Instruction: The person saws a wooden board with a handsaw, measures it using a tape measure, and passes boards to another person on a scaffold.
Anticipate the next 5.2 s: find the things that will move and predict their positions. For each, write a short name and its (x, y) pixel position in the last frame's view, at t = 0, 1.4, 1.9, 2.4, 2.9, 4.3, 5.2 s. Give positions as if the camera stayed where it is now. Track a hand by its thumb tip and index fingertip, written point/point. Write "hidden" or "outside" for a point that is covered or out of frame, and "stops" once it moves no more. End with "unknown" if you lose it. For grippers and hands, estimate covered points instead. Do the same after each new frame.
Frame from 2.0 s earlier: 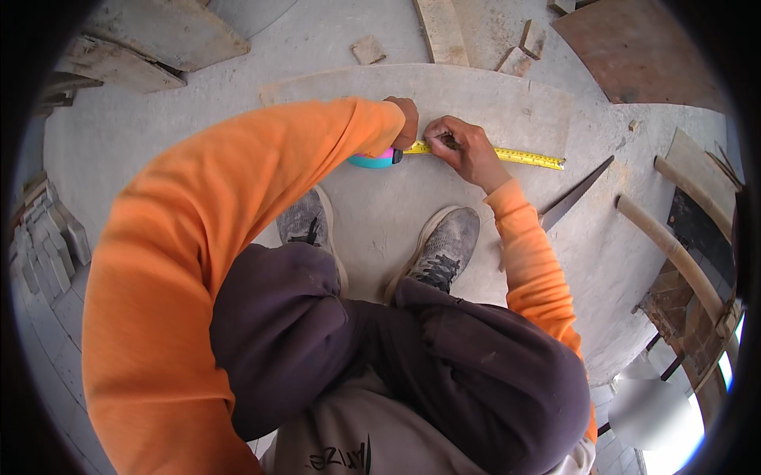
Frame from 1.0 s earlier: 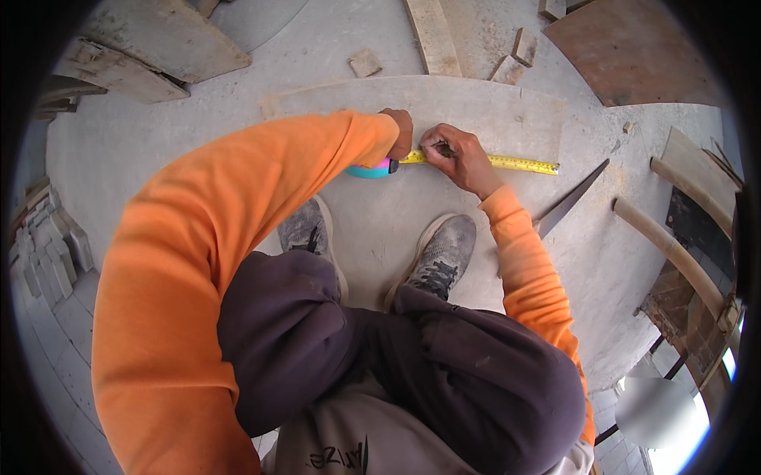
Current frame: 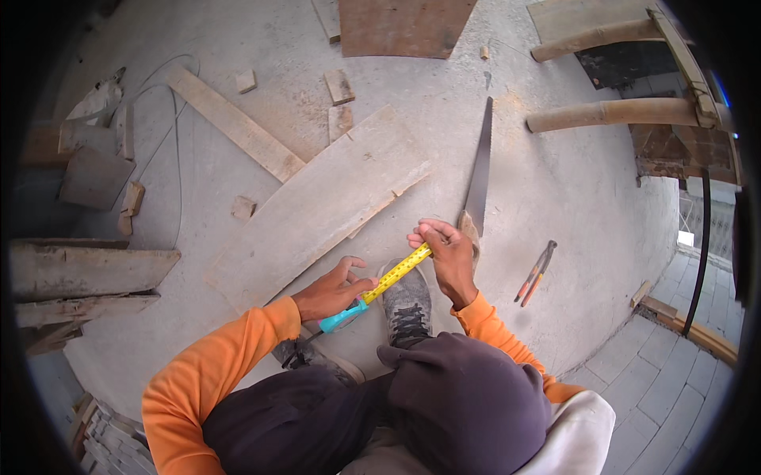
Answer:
teal and pink tape measure: (342, 317) (525, 272) stops
wide pale wooden board: (323, 204) (323, 210) (302, 155) (307, 141) stops
handsaw with wooden handle: (478, 190) (484, 193) (502, 174) (356, 166) (341, 173) (334, 180) (338, 181)
left hand: (376, 283)/(369, 270) (291, 221)/(270, 208) (286, 162)/(252, 149) (280, 147)/(246, 149) (271, 131)/(236, 146) (282, 137)/(239, 149) (277, 132)/(239, 153)
right hand: (428, 226)/(423, 223) (450, 260)/(466, 250) (489, 273)/(486, 272) (405, 239)/(405, 235) (390, 224)/(392, 205) (379, 233)/(380, 210) (381, 235)/(382, 213)

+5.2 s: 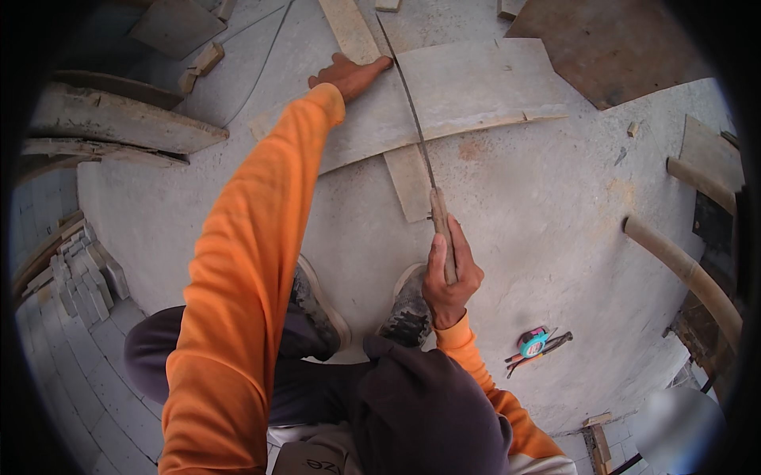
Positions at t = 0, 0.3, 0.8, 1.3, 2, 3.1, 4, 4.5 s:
handsaw with wooden handle: (426, 154) (427, 152) (425, 148) (429, 160) (429, 154) (427, 143) (427, 150) (434, 172)

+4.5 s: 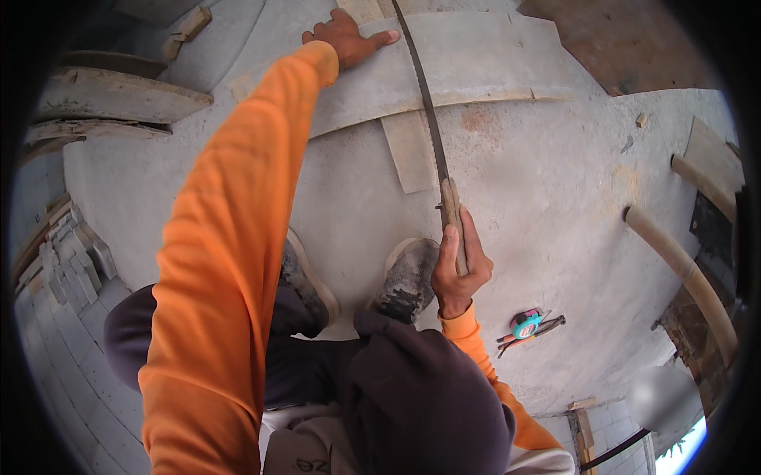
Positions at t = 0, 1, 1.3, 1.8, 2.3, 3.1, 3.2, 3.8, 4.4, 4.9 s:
handsaw with wooden handle: (436, 140) (423, 82) (420, 84) (424, 94) (431, 109) (426, 77) (427, 100) (440, 161) (431, 76) (423, 68)
left hand: (399, 41)/(338, 25) (386, 93)/(348, 30) (379, 99)/(347, 36) (382, 96)/(350, 36) (382, 95)/(351, 31) (384, 92)/(356, 27) (381, 94)/(353, 30) (377, 94)/(348, 28) (385, 92)/(357, 26) (385, 90)/(358, 24)
right hand: (450, 219)/(463, 199) (440, 159)/(455, 137) (438, 166)/(453, 144) (446, 174)/(456, 150) (443, 193)/(456, 171) (443, 171)/(457, 149) (443, 183)/(457, 162) (450, 240)/(463, 219) (446, 171)/(460, 149) (442, 158)/(457, 136)

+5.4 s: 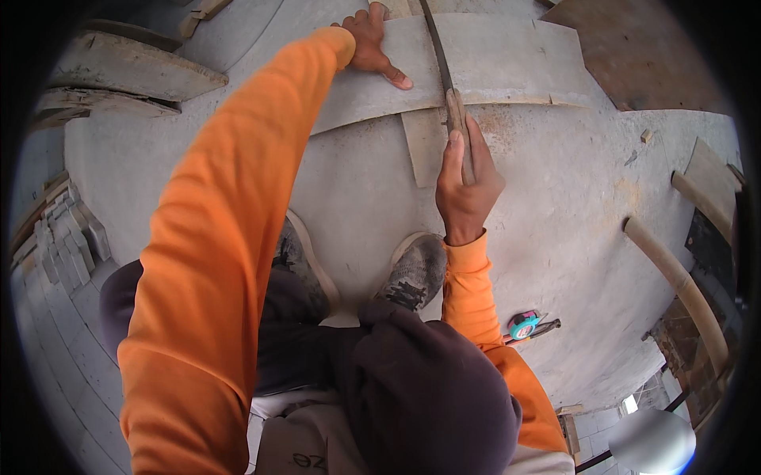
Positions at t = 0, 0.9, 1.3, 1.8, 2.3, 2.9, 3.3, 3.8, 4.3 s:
handsaw with wooden handle: (444, 69) (444, 62) (448, 94) (446, 76) (447, 65) (440, 103) (441, 59) (442, 78) (441, 92)
right hand: (459, 150)/(469, 128) (462, 152)/(475, 130) (459, 177)/(471, 155) (456, 160)/(470, 138) (457, 155)/(469, 135) (453, 191)/(467, 169) (454, 143)/(467, 122) (454, 160)/(466, 140) (449, 177)/(461, 156)

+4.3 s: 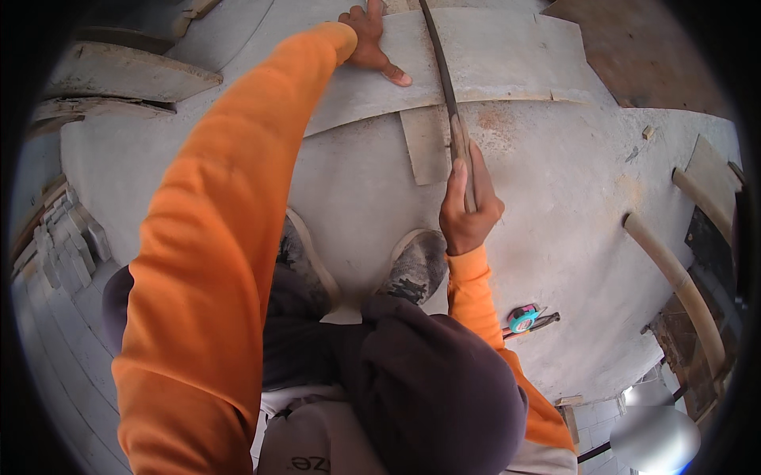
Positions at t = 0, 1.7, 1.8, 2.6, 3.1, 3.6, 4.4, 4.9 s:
handsaw with wooden handle: (448, 89) (454, 68) (446, 52) (446, 53) (456, 58) (445, 61) (466, 127) (466, 128)
left hand: (394, 80)/(365, 13) (408, 84)/(379, 15) (409, 85)/(380, 15) (389, 100)/(376, 32) (390, 98)/(379, 31) (390, 100)/(378, 32) (412, 32)/(379, 28) (404, 21)/(379, 29)
right hand: (455, 176)/(468, 155) (467, 168)/(477, 148) (463, 134)/(473, 115) (463, 135)/(477, 114) (470, 149)/(484, 125) (455, 145)/(475, 120) (477, 217)/(491, 194) (474, 219)/(488, 197)

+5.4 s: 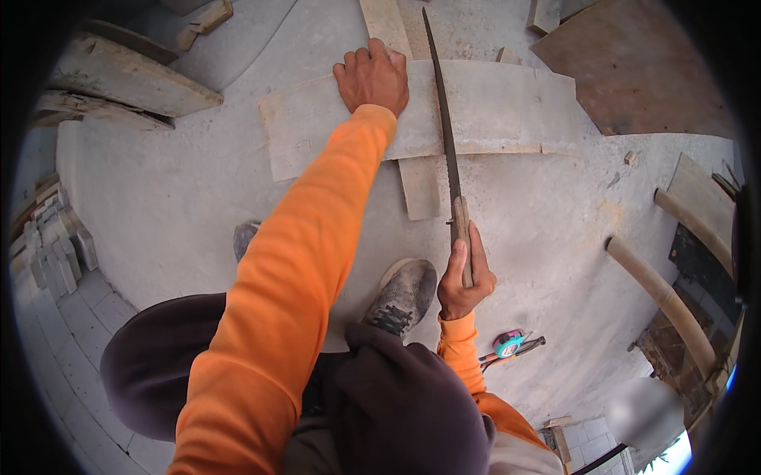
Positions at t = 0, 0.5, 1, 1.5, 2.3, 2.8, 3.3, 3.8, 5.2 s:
handsaw with wooden handle: (452, 160) (447, 115) (445, 99) (443, 98) (453, 184) (451, 156) (451, 130) (451, 113) (450, 124)
right hand: (458, 242)/(472, 222) (458, 201)/(470, 181) (457, 189)/(468, 169) (454, 195)/(467, 174) (458, 263)/(469, 244) (457, 240)/(470, 220) (459, 220)/(473, 201) (461, 200)/(472, 181) (461, 207)/(473, 186)

